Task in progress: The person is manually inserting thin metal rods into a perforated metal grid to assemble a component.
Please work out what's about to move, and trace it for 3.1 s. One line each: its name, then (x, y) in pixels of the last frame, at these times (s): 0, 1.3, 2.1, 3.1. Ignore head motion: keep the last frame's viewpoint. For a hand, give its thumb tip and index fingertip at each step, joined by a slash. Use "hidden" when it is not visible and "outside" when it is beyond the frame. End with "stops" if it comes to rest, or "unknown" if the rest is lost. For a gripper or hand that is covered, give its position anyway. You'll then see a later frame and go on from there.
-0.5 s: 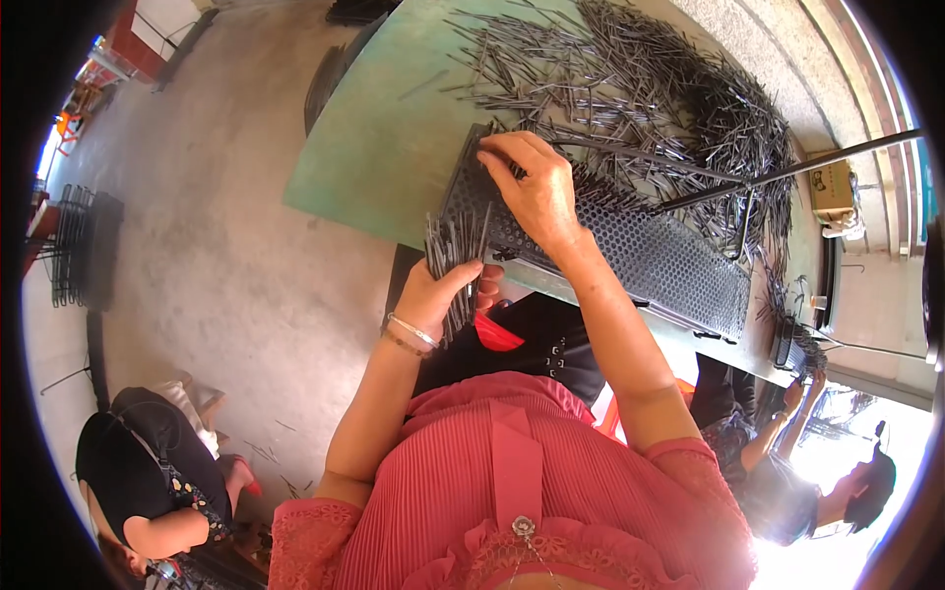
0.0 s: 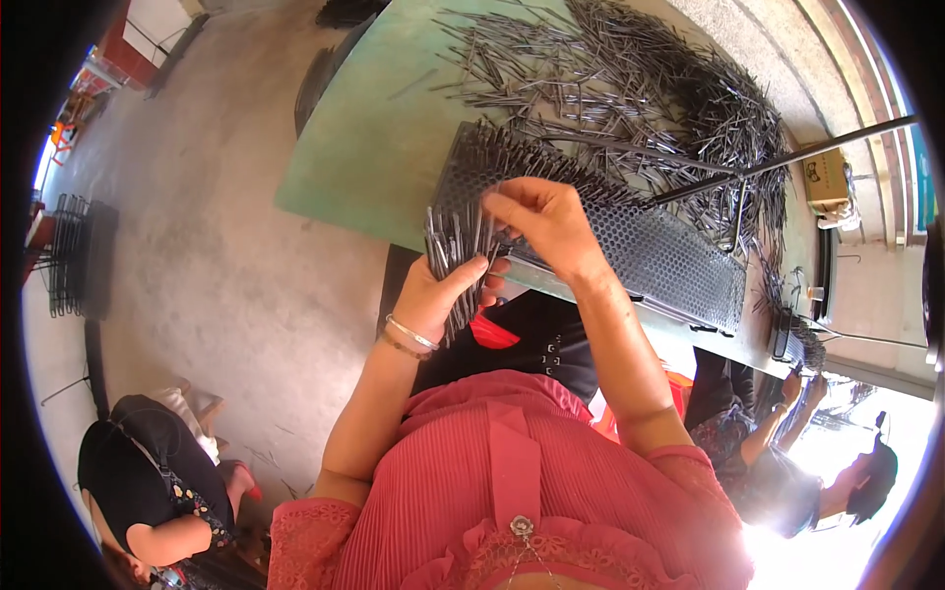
thin dark metal rod: (481, 221) (504, 130) hidden hidden
thin dark metal rod: hidden hidden (496, 232) (553, 152)
right hand: (493, 197)/(491, 197) (510, 136)/(519, 116) (499, 209)/(498, 207) (562, 141)/(552, 134)

